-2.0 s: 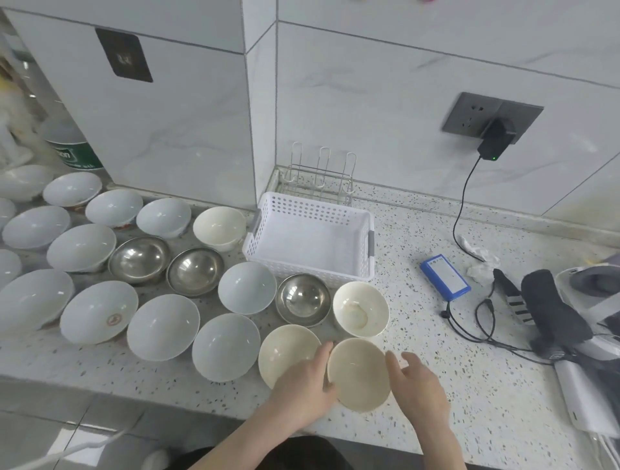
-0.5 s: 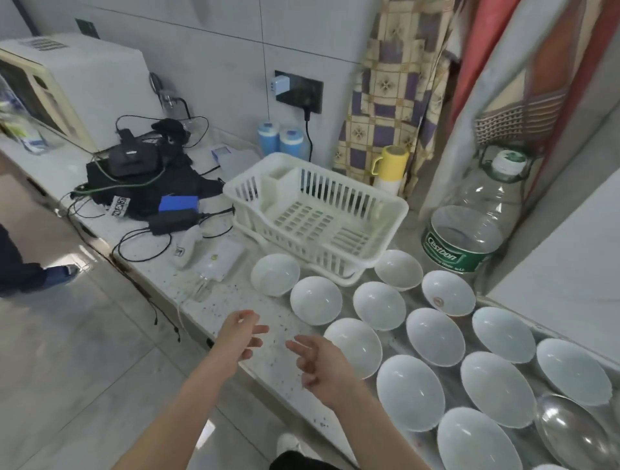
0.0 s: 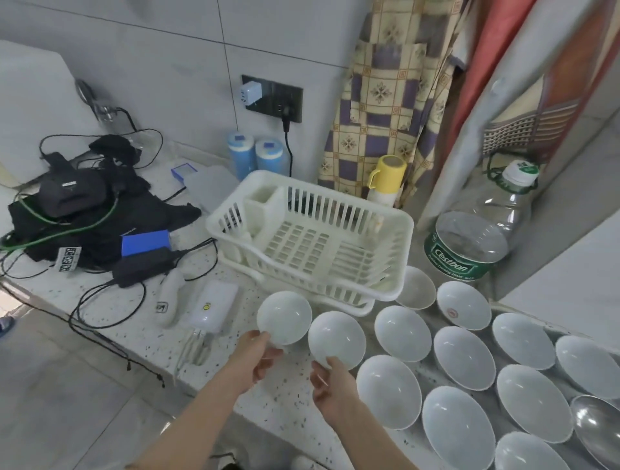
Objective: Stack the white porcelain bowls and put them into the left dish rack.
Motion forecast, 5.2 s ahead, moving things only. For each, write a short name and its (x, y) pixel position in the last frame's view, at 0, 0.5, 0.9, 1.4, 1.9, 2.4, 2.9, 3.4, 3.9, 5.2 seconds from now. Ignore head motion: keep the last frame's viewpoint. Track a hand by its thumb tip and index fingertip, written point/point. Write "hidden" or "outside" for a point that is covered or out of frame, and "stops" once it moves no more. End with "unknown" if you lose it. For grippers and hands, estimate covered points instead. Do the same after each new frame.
white porcelain bowl: (285, 317) (284, 316) (282, 315) (286, 259) (278, 197) (290, 197) (292, 201) (295, 211) (296, 216) (295, 218)
white porcelain bowl: (336, 339) (337, 338) (344, 334) (362, 259) (322, 221) (298, 231) (295, 231) (291, 234) stops
left hand: (267, 338)/(266, 335) (269, 340)/(277, 330) (258, 330)/(270, 323) (257, 266)/(269, 263) (259, 206)/(268, 208) (270, 206)/(279, 208) (272, 207)/(278, 210) (275, 212)/(283, 212) (276, 219)/(284, 219) (290, 219)/(282, 211)
right hand: (323, 361)/(320, 362) (325, 364)/(323, 362) (332, 365)/(331, 360) (361, 295)/(355, 291) (338, 232)/(333, 240) (318, 239)/(312, 245) (308, 234)/(308, 239) (322, 228)/(309, 238) (315, 223)/(312, 218) (314, 223)/(314, 216)

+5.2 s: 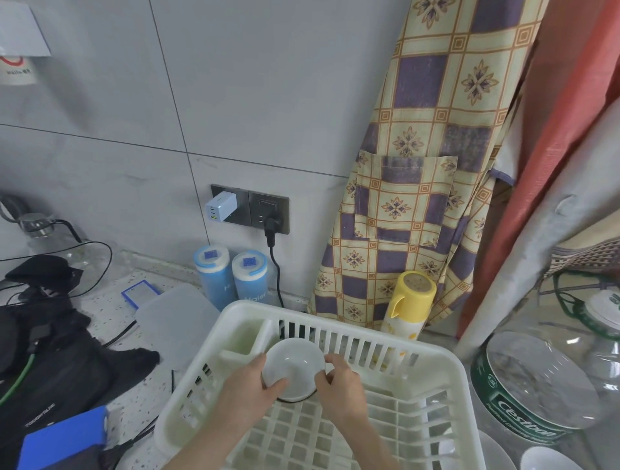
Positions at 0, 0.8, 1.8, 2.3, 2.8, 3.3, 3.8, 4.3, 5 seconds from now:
white porcelain bowl: outside outside outside outside outside outside outside (270, 455) (252, 313)
white porcelain bowl: outside outside outside outside outside outside outside outside (310, 360)
left hand: (288, 376)/(274, 359) (298, 396)/(282, 348) outside outside outside outside outside outside/(245, 458) (230, 335)/(240, 325)
right hand: (322, 372)/(319, 356) (322, 379)/(314, 372) outside outside outside outside outside outside (327, 388)/(326, 373)

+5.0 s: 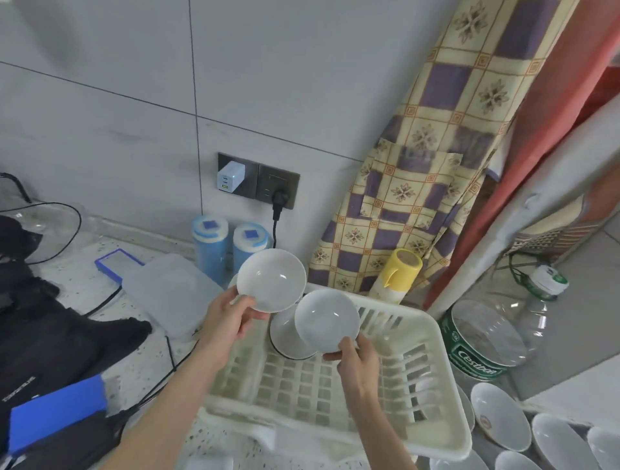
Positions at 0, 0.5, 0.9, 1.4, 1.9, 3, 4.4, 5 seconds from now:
white porcelain bowl: (271, 280) (272, 274) (275, 279) (285, 294) (291, 302) (308, 315) (303, 324) (303, 325)
white porcelain bowl: (326, 321) (306, 321) (299, 322) (297, 330) (289, 345) (289, 345) (289, 345) hidden
left hand: (253, 300)/(259, 291) (255, 290)/(261, 278) (256, 295)/(263, 284) (261, 308)/(270, 295) (267, 315)/(275, 304) (264, 303)/(267, 303) (282, 324)/(280, 304) (291, 312)/(294, 299)
right hand: (343, 342)/(336, 332) (322, 345)/(313, 342) (318, 347)/(309, 342) (317, 348)/(310, 331) (317, 342)/(326, 323) (331, 333)/(320, 335) (327, 343)/(315, 346) (396, 404)/(390, 379)

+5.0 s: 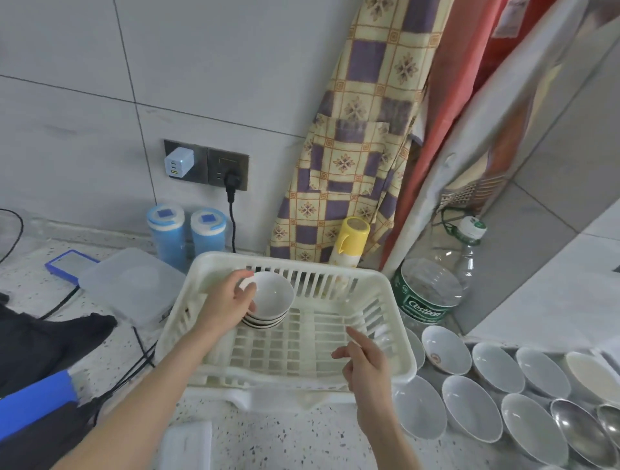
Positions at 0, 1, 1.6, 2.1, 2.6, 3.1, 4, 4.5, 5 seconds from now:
white porcelain bowl: (419, 407) (419, 407) (418, 417) (446, 434) (316, 347) (269, 290) (287, 286) (300, 295) (335, 295)
white porcelain bowl: (472, 408) (472, 408) (477, 415) (492, 365) (383, 298) (324, 310) (323, 311) (330, 313) (324, 320)
left hand: (252, 283)/(254, 271) (414, 428)/(405, 428) (405, 442)/(403, 434) (417, 449)/(411, 437) (287, 366)/(292, 358) (252, 312)/(252, 308) (268, 301)/(274, 299) (279, 305)/(282, 299) (318, 295)/(319, 300)
right hand: (350, 346)/(345, 326) (485, 434)/(477, 443) (493, 448)/(487, 448) (506, 407)/(516, 417) (403, 324)/(393, 323) (344, 323)/(338, 322) (339, 335)/(331, 328) (342, 318)/(343, 321) (355, 311)/(348, 303)

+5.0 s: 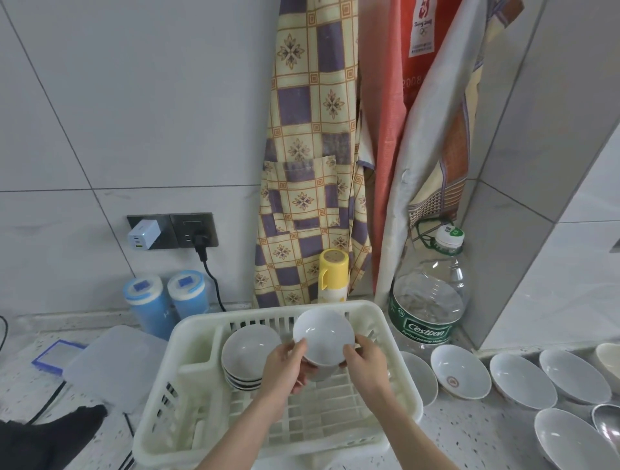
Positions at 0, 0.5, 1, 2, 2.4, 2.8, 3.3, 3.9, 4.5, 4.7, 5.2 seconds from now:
white porcelain bowl: (324, 336) (317, 344) (315, 350) stops
off-white porcelain bowl: (418, 379) (418, 379) (418, 379) (418, 379) (418, 379) (418, 379) (418, 379) (419, 387) (475, 404) (421, 384) (285, 376)
white bowl with red emblem: (460, 371) (460, 371) (460, 371) (460, 371) (460, 371) (460, 371) (460, 371) (472, 372) (509, 341) (486, 327) (381, 334)
left hand: (304, 341)/(307, 346) (303, 363)/(299, 374) (303, 372)/(307, 375) (309, 376)/(304, 379) (326, 392)/(329, 393) (460, 441)/(468, 449) (434, 401)/(439, 411) (417, 421)/(408, 405) (452, 440)/(450, 422) (404, 420)/(405, 404) (276, 412)/(280, 402)
right hand: (346, 351)/(338, 343) (340, 353)/(337, 345) (338, 357)/(334, 347) (344, 359)/(336, 355) (410, 382)/(406, 382) (500, 414)/(494, 415) (477, 393)/(469, 399) (487, 404)/(477, 397) (520, 383)/(525, 380) (497, 370)/(498, 365) (394, 366)/(384, 357)

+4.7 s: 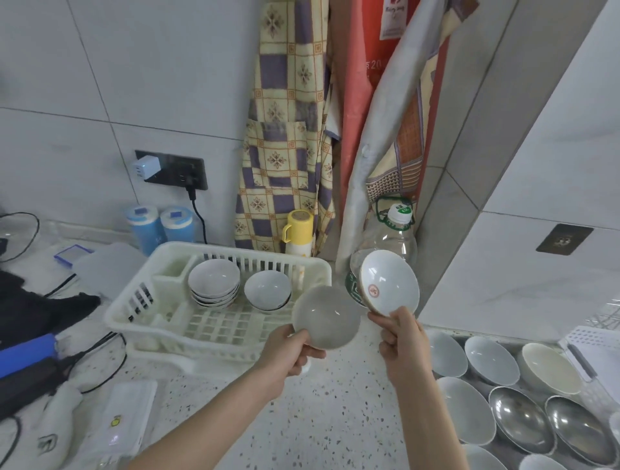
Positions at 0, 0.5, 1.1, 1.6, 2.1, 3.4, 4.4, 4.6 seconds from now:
off-white porcelain bowl: (325, 317) (227, 293) (216, 260) (218, 254) (209, 252) (263, 273) (265, 279) (266, 280)
white bowl with red emblem: (388, 283) (310, 277) (274, 271) (270, 277) (267, 284) (262, 304) stops
left hand: (305, 340)/(312, 331) (213, 317)/(220, 312) (201, 283)/(211, 277) (205, 275)/(212, 269) (201, 273)/(205, 270) (248, 281)/(254, 278) (246, 285)/(244, 272) (246, 288)/(250, 275)
right hand: (388, 318)/(389, 314) (312, 303)/(309, 296) (285, 289)/(275, 285) (281, 295)/(272, 296) (280, 296)/(273, 296) (282, 290)/(277, 282) (285, 291)/(289, 288) (284, 291)/(291, 289)

